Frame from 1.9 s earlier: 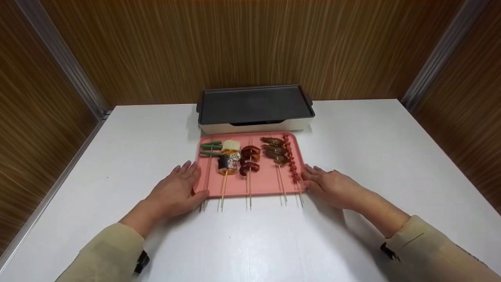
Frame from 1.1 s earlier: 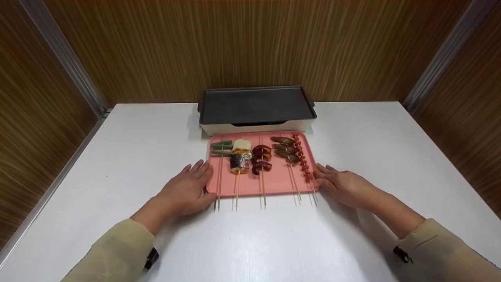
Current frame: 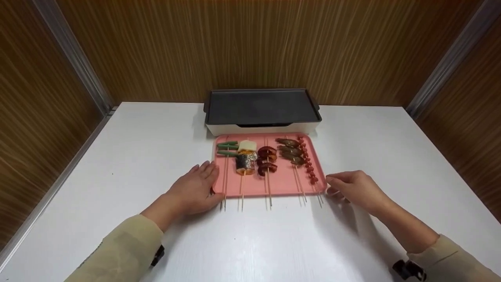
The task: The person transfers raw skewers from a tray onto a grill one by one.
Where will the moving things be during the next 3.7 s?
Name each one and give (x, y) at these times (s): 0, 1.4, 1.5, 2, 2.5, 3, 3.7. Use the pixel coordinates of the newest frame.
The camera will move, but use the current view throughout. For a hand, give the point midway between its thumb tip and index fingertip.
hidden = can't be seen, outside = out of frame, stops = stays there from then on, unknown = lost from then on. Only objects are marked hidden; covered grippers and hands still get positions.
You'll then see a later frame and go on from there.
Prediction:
small red sausage skewer: (308, 163) (312, 161) (313, 160) (315, 151) (320, 127) (321, 106) (311, 100)
right hand: (329, 178) (326, 186) (327, 187) (334, 184) (335, 160) (331, 132) (320, 123)

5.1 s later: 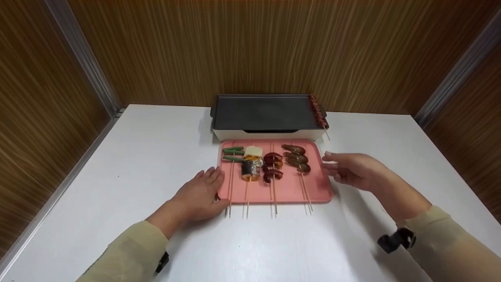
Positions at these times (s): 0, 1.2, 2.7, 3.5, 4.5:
brown shrimp skewer: (297, 160) (297, 160) (300, 159) (297, 152) (310, 106)
right hand: (325, 156) (316, 194) (314, 194) (317, 195) (321, 144)

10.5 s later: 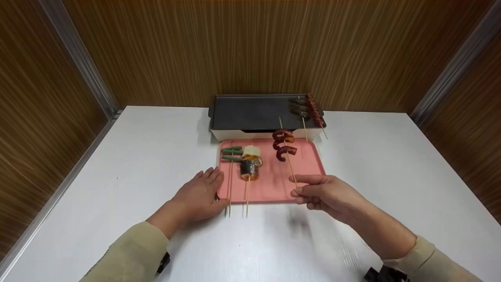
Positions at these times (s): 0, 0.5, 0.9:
dark red octopus skewer: (284, 145) (287, 120) (284, 112)
right hand: (298, 181) (297, 154) (290, 141)

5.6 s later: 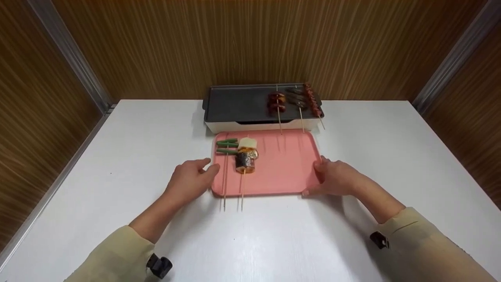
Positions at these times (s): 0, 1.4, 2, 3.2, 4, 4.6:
green vegetable skewer: (227, 148) (227, 148) (226, 148) (223, 121) (217, 76) (217, 89)
left hand: (220, 162) (230, 186) (228, 187) (218, 177) (218, 129) (221, 123)

